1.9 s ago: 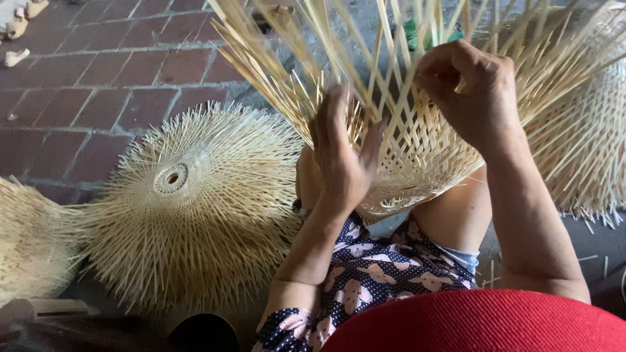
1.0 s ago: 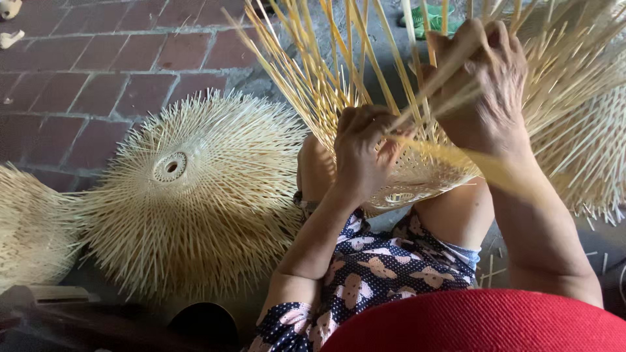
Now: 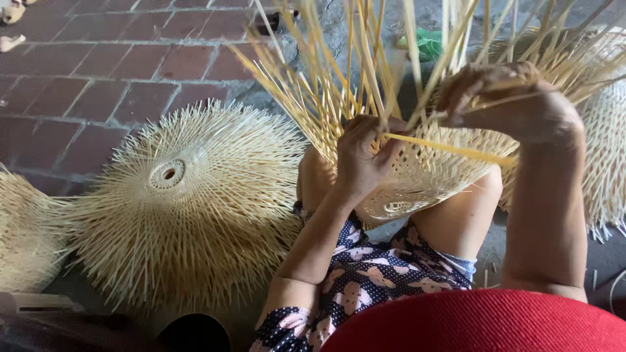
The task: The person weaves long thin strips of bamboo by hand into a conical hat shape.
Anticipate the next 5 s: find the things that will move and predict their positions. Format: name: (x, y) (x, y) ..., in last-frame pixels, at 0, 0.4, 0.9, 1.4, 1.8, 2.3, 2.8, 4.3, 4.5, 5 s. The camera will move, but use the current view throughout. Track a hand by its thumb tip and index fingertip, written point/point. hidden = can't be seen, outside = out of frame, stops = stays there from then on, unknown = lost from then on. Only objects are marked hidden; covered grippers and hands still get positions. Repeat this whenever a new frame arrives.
partly woven bamboo hat: (423, 152) (424, 155) (423, 153) (419, 155) (418, 158) (420, 158) (421, 154) (409, 153) stops
left hand: (403, 138)/(400, 133) (405, 137)/(399, 125) (401, 123)/(389, 105) (392, 149)/(391, 129) (399, 143)/(396, 137) (400, 138)/(392, 136) (396, 138)/(391, 126) (394, 144)/(379, 123) (395, 140)/(389, 128) (390, 136)/(377, 133)
right hand: (457, 127)/(443, 110) (434, 87)/(432, 73) (421, 78)/(439, 61) (406, 86)/(412, 80) (389, 106)/(385, 89) (477, 88)/(437, 112) (493, 98)/(469, 114) (401, 95)/(416, 95) (396, 107)/(405, 102) (405, 107)/(406, 100)

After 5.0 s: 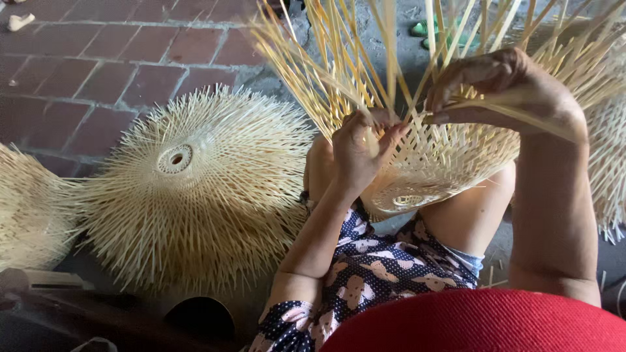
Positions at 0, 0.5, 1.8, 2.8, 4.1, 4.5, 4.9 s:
partly woven bamboo hat: (428, 149) (424, 146) (419, 150) (416, 123) (449, 146) stops
left hand: (404, 128)/(390, 124) (411, 110)/(395, 102) (397, 133)/(396, 130) (372, 90)/(356, 103) (422, 129)/(417, 106) (435, 134)/(424, 97) (450, 134)/(433, 103)
right hand: (424, 97)/(424, 90) (416, 69)/(418, 52) (386, 101)/(399, 89) (503, 49)/(492, 50) (502, 79)/(522, 68) (497, 76)/(503, 76) (495, 80)/(495, 84)

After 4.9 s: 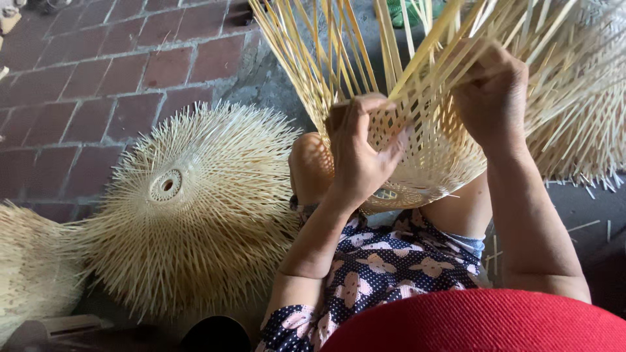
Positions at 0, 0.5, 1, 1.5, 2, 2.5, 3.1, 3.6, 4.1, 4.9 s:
partly woven bamboo hat: (421, 137) (427, 143) (426, 153) (422, 151) (424, 145) (414, 151) (417, 156) (413, 149) stops
left hand: (413, 126)/(386, 100) (422, 135)/(401, 88) (422, 138)/(417, 127) (409, 127)/(408, 116) (410, 131)/(406, 122) (405, 127)/(398, 115) (403, 126)/(403, 122) (403, 129)/(407, 125) (400, 118)/(389, 108) (399, 122)/(399, 114)
right hand: (451, 63)/(452, 68) (451, 73)/(458, 80) (425, 92)/(428, 80) (435, 71)/(448, 55) (433, 91)/(434, 74) (476, 86)/(461, 63) (403, 64)/(423, 57) (392, 86)/(412, 72) (464, 103)/(459, 91) (407, 83)/(407, 75)

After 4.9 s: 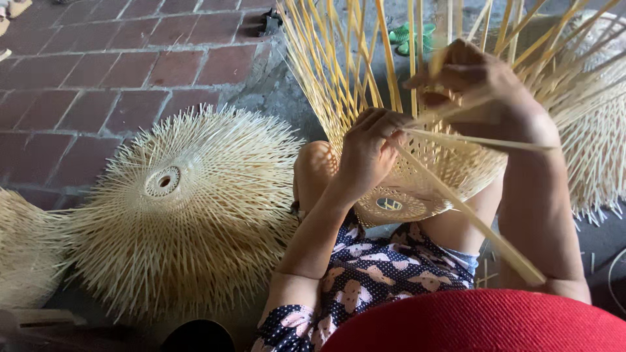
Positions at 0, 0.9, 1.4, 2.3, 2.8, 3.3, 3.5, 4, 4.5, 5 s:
partly woven bamboo hat: (419, 154) (420, 150) (418, 150) (409, 142) (410, 135) (422, 156) (424, 158) (420, 156) (419, 154) (425, 157)
left hand: (408, 132)/(409, 123) (413, 120)/(400, 109) (406, 135)/(397, 121) (367, 110)/(348, 93) (365, 109)/(361, 110) (409, 135)/(397, 131) (411, 148)/(393, 113) (402, 154)/(398, 112) (404, 143)/(399, 113) (421, 130)/(409, 127)
right hand: (421, 94)/(421, 87) (433, 89)/(442, 91) (422, 78)/(431, 74) (424, 86)/(434, 87) (458, 54)/(466, 64) (466, 87)/(468, 98) (460, 85)/(466, 96) (461, 82)/(462, 88) (465, 77)/(462, 79) (466, 86)/(474, 77)

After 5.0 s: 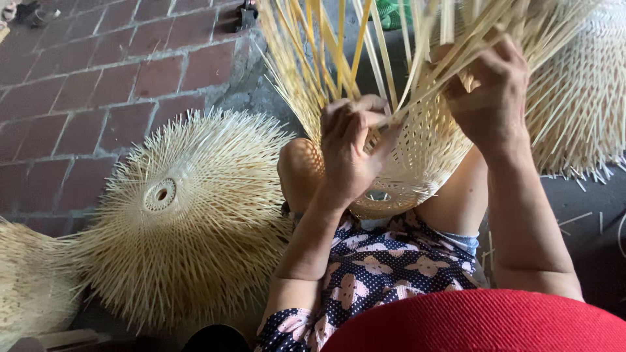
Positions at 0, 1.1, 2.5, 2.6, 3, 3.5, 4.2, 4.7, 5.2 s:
partly woven bamboo hat: (409, 147) (409, 148) (407, 143) (404, 147) (401, 150) (399, 149) stops
left hand: (401, 119)/(386, 118) (412, 118)/(399, 114) (400, 121)/(392, 109) (393, 121)/(390, 112) (391, 120)/(390, 115) (390, 123)/(394, 117) (381, 117)/(382, 111) (384, 121)/(380, 117) (382, 121)/(380, 119)
right hand: (443, 66)/(451, 56) (494, 63)/(476, 66) (444, 59)/(433, 49) (411, 75)/(409, 50) (390, 72)/(396, 67) (386, 77)/(389, 54) (384, 61)/(391, 40) (379, 85)/(393, 69) (378, 86)/(385, 74)

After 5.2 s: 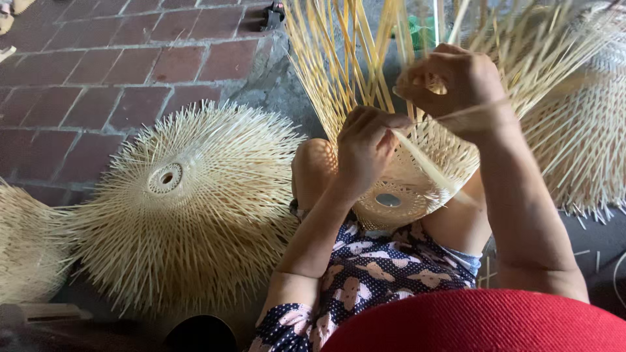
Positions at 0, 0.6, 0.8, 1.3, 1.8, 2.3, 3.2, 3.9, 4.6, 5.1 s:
partly woven bamboo hat: (416, 154) (417, 150) (418, 148) (418, 147) (404, 148) (411, 149) stops
left hand: (406, 126)/(405, 124) (408, 109)/(397, 107) (399, 110)/(395, 107) (404, 107)/(392, 96) (378, 112)/(364, 107) (399, 124)/(384, 108) (397, 131)/(395, 117) (393, 119)/(377, 119) (383, 125)/(376, 122) (387, 122)/(374, 118)
right hand: (407, 92)/(416, 82) (422, 77)/(437, 40) (427, 72)/(447, 34) (427, 71)/(451, 38) (433, 71)/(437, 70) (424, 80)/(431, 74) (419, 69)/(430, 65) (401, 97)/(409, 89) (388, 87)/(403, 83) (400, 105)/(400, 89)

